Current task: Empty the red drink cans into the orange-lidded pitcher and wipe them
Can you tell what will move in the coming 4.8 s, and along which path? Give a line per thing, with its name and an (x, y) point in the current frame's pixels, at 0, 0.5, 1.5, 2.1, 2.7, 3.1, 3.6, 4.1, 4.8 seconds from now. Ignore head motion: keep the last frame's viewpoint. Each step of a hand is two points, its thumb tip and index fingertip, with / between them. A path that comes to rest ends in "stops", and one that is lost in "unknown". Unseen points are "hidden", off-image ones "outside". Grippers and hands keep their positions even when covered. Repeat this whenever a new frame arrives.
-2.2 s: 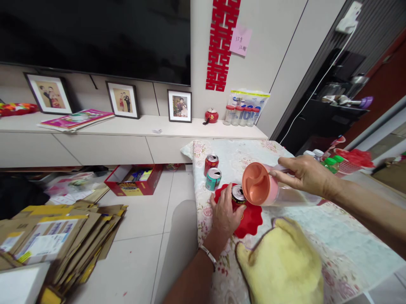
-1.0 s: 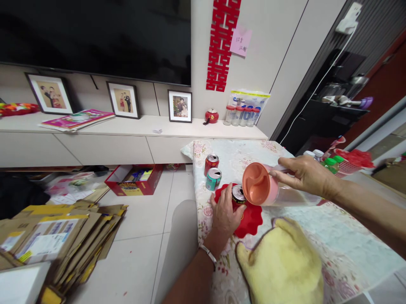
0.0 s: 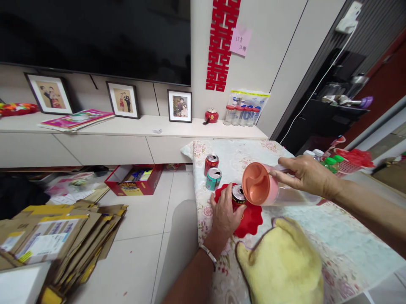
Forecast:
right hand: (272, 173)/(288, 177) (271, 173)/(288, 176) (272, 173)/(288, 177) (271, 173)/(287, 177) (271, 173)/(288, 177) (272, 173)/(288, 176) (274, 174)/(292, 178) (287, 165)/(305, 177) (308, 173)/(308, 185)

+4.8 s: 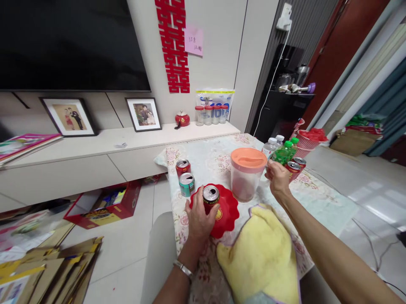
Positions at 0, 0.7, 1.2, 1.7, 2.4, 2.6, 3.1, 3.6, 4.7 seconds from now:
red drink can with dark rim: (211, 200) (210, 200) (211, 203) (211, 211) stops
yellow cloth: (261, 256) (261, 256) (265, 247) (270, 244) (254, 231) (252, 232) (250, 240) (247, 240) (245, 238)
left hand: (213, 203)/(204, 187) (214, 203)/(207, 189) (217, 207)/(209, 190) (218, 215)/(209, 195) (221, 214)/(212, 195) (221, 213)/(210, 195) (220, 214)/(212, 196) (220, 216)/(210, 196) (222, 215)/(207, 193)
right hand: (268, 159)/(271, 170) (279, 210)/(278, 207) (237, 292)/(229, 261) (247, 244)/(244, 249) (221, 198)/(218, 201) (220, 200)/(218, 203) (228, 204)/(224, 208) (237, 209)/(227, 206) (214, 192)/(214, 197)

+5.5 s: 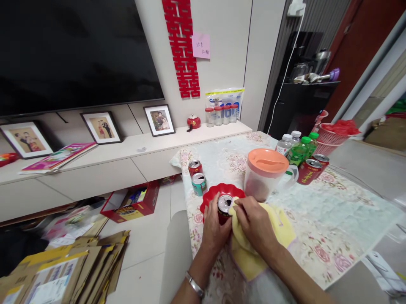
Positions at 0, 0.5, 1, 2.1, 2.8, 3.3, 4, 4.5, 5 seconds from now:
red drink can with dark rim: (225, 209) (225, 210) (227, 207) (230, 233) (237, 251) (231, 240) (235, 250) (230, 239) (230, 247)
yellow cloth: (259, 239) (263, 238) (264, 240) (264, 257) (276, 256) (270, 256) (271, 265) (257, 262) (253, 271)
left hand: (231, 215)/(219, 193) (232, 216)/(219, 194) (238, 215)/(224, 190) (244, 237)/(228, 214) (249, 250)/(231, 224) (243, 241)/(225, 220) (246, 249)/(233, 224) (241, 241)/(218, 216) (241, 246)/(226, 224)
right hand: (237, 206)/(234, 207) (239, 215)/(234, 219) (246, 211)/(239, 202) (255, 245)/(249, 226) (245, 231)/(234, 234) (251, 241)/(241, 226) (240, 232)/(233, 227) (247, 239)/(238, 230) (245, 235)/(236, 231)

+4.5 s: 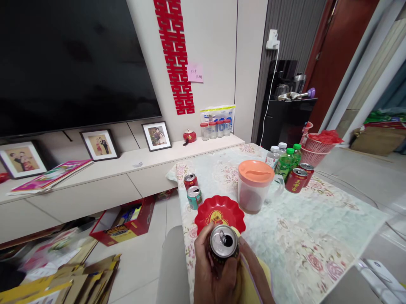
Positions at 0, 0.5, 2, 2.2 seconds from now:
red drink can with dark rim: (223, 248) (223, 257) (223, 250) (222, 254)
yellow cloth: (252, 274) (247, 282) (249, 272) (248, 275)
left hand: (232, 248)/(211, 226) (233, 255)/(220, 235) (235, 249)/(214, 228) (236, 253)/(215, 232)
right hand: (241, 249)/(233, 241) (238, 245)/(230, 243) (237, 253)/(234, 246) (239, 259)/(235, 246)

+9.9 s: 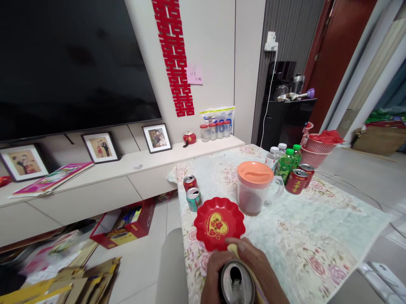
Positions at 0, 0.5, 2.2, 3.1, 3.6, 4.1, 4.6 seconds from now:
red drink can with dark rim: hidden (206, 254) (204, 251) (214, 267) (210, 254) (214, 252) (223, 258)
yellow cloth: (240, 271) (231, 266) hidden (245, 284) (249, 287) (250, 282) (252, 288)

